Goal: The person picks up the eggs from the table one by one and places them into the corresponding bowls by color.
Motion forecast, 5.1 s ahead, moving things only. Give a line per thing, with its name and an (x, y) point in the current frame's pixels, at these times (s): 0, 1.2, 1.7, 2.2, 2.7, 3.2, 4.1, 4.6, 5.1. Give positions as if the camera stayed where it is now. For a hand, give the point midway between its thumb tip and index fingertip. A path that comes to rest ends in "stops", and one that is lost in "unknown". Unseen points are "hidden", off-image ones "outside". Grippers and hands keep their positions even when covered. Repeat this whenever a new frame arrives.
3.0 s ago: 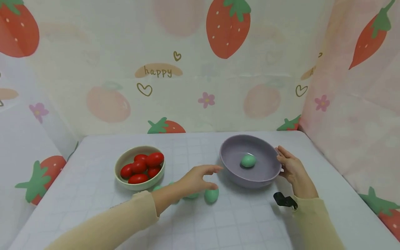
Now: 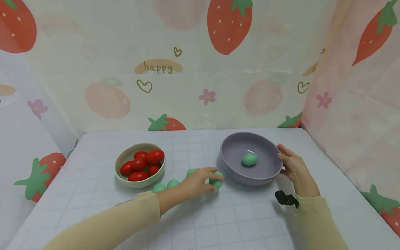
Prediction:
mint green egg: (216, 180) (236, 160) (239, 149) (243, 147) (242, 153) (242, 155) (243, 157) (242, 161) (242, 161)
left hand: (217, 180) (236, 158) (239, 146) (241, 143) (241, 148) (240, 151) (238, 147) (233, 148) (218, 153)

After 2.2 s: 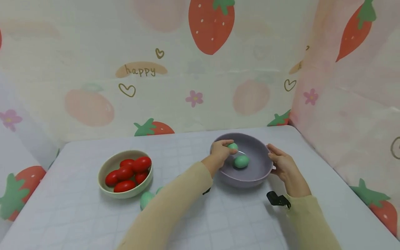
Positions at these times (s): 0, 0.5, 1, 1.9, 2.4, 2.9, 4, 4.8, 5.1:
mint green egg: (233, 148) (233, 154) (232, 156) (233, 159) (231, 164) stops
left hand: (231, 144) (231, 149) (231, 152) (228, 148) (222, 150) (207, 156) (165, 184) (149, 199) (150, 200)

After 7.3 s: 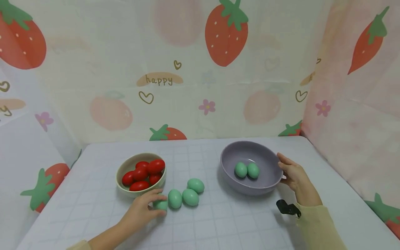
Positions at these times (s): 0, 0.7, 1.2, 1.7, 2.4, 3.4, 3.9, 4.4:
mint green egg: (160, 205) (170, 198) (177, 194) (186, 188) (199, 179) (216, 176) (222, 169) (231, 162)
left hand: (167, 200) (176, 192) (183, 186) (190, 182) (202, 175) (218, 171) (224, 165) (232, 159)

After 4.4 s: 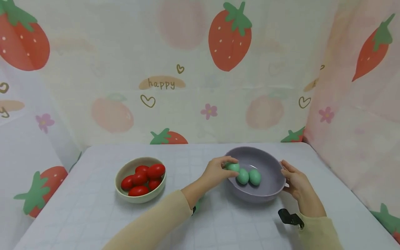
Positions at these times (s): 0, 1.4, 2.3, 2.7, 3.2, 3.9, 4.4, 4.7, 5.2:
mint green egg: (233, 168) (244, 163) (245, 169) stops
left hand: (234, 165) (244, 160) (242, 163) (238, 158) (223, 162) (207, 172) (190, 179) (181, 187) (176, 195)

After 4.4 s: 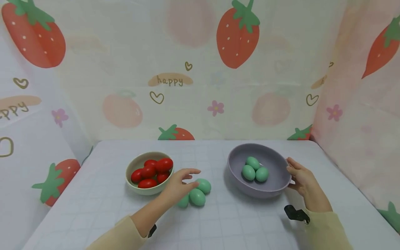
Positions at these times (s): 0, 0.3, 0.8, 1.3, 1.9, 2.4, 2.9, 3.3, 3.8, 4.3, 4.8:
mint green egg: (183, 201) (183, 201) (183, 201) (182, 198) (181, 197) (183, 196) (182, 197) (181, 196) (185, 190) (195, 188) (205, 183)
left hand: (197, 173) (188, 180) (183, 189) (185, 194) (185, 191) (187, 192) (187, 193) (185, 191) (188, 185) (198, 182) (207, 179)

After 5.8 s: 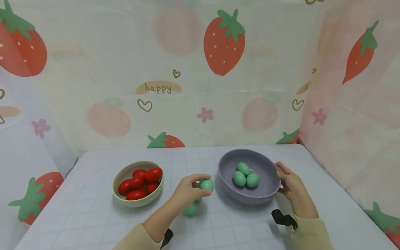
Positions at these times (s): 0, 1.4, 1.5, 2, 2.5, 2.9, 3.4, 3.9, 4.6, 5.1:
mint green egg: (206, 185) (228, 173) (228, 171) (236, 167) (236, 167) (237, 170) (239, 174) stops
left hand: (209, 179) (228, 169) (229, 167) (235, 162) (236, 163) (237, 165) (236, 167) (235, 163) (227, 165) (212, 168)

